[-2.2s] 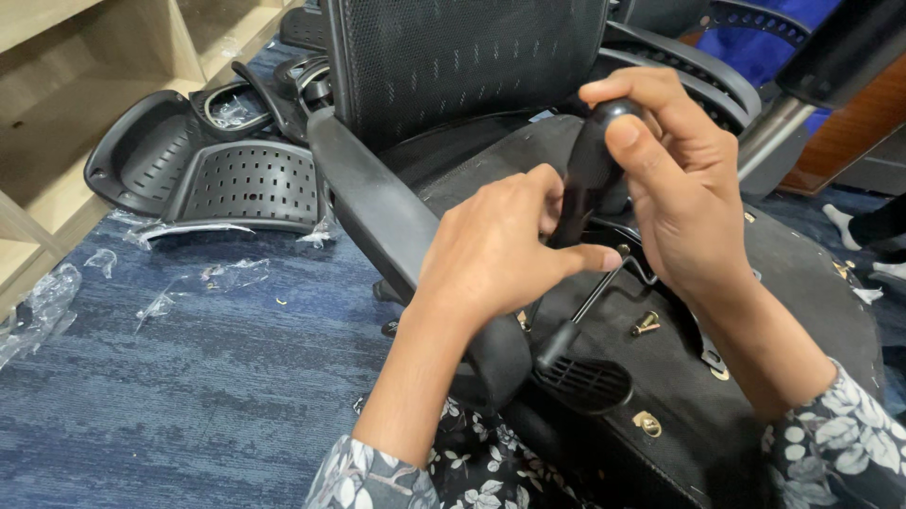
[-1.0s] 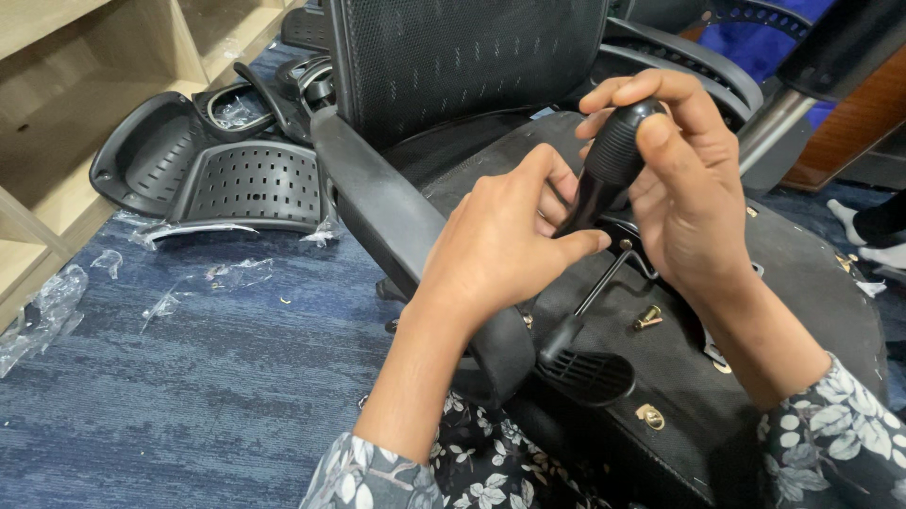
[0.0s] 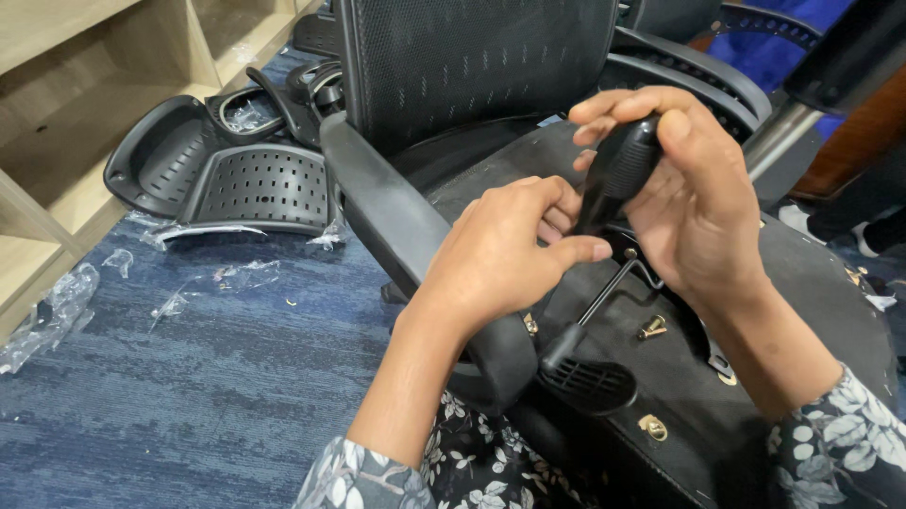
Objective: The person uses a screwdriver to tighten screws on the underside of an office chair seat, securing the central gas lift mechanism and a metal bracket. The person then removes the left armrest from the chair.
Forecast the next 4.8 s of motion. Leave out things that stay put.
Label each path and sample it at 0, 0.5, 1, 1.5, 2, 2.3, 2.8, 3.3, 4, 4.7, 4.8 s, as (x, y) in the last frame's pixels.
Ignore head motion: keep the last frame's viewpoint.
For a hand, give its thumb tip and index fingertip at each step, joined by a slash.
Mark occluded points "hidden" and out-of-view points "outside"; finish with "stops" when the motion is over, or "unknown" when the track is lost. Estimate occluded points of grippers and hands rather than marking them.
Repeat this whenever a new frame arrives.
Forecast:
left hand: (607, 255)/(572, 233) (596, 250)/(590, 213) (592, 254)/(569, 221) (611, 261)/(591, 201) (600, 249)/(577, 221) (621, 257)/(552, 220) (591, 236)/(604, 217) (620, 268)/(561, 232) (599, 248)/(587, 209) (592, 240)/(597, 187) (580, 240)/(594, 199)
right hand: (679, 123)/(625, 122) (663, 117)/(617, 91) (672, 111)/(627, 108) (662, 114)/(625, 115) (698, 108)/(664, 102) (653, 118)/(652, 109) (662, 122)/(638, 95) (633, 137)/(606, 116) (676, 112)/(644, 93) (657, 118)/(642, 87) (663, 111)/(640, 86)

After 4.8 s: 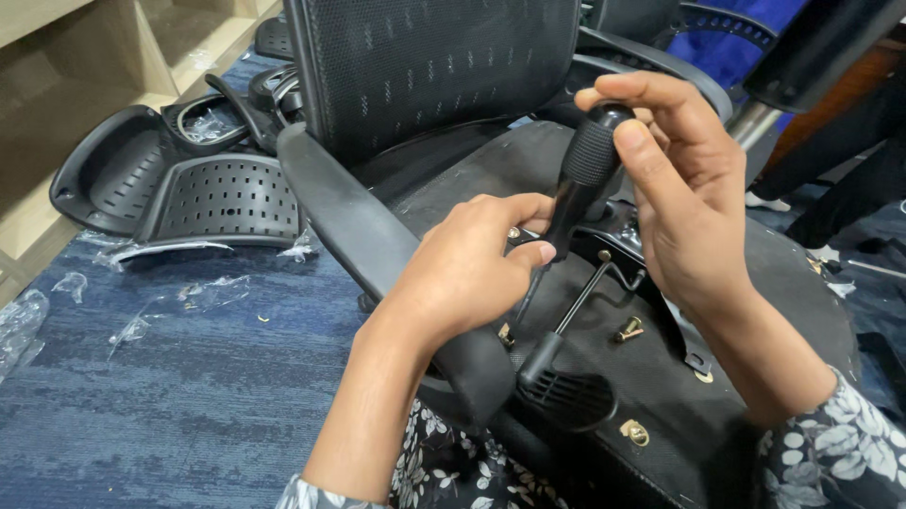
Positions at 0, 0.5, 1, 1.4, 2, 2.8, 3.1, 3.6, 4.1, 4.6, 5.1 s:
left hand: (550, 254)/(562, 211) (575, 283)/(519, 253) (550, 260)/(559, 230) (574, 280)/(529, 252) (551, 261)/(549, 214) (560, 253)/(571, 208) (555, 258)/(542, 233) (581, 279)/(539, 228) (556, 259)/(574, 217) (584, 289)/(550, 215) (544, 255)/(558, 210)
right hand: (624, 125)/(600, 99) (598, 156)/(601, 134) (655, 137)/(623, 111) (623, 147)/(606, 139) (616, 155)/(609, 116) (630, 133)/(610, 109) (644, 135)/(606, 103) (612, 153)/(623, 128) (645, 135)/(607, 121) (617, 144)/(596, 146) (652, 116)/(628, 95)

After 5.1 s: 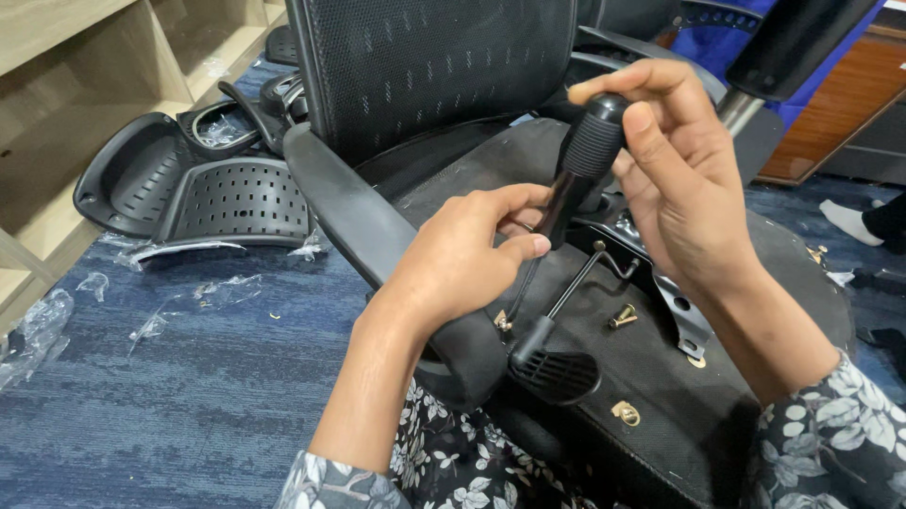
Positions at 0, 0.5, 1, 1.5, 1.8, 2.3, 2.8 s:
left hand: (540, 248)/(554, 203) (572, 263)/(533, 232) (549, 242)/(544, 227) (583, 260)/(558, 229) (573, 259)/(570, 217) (573, 259)/(559, 231) (576, 258)/(565, 208)
right hand: (641, 108)/(618, 88) (634, 118)/(601, 110) (631, 105)/(594, 94) (603, 122)/(579, 107) (596, 136)/(569, 93) (628, 122)/(596, 95) (623, 123)/(588, 100)

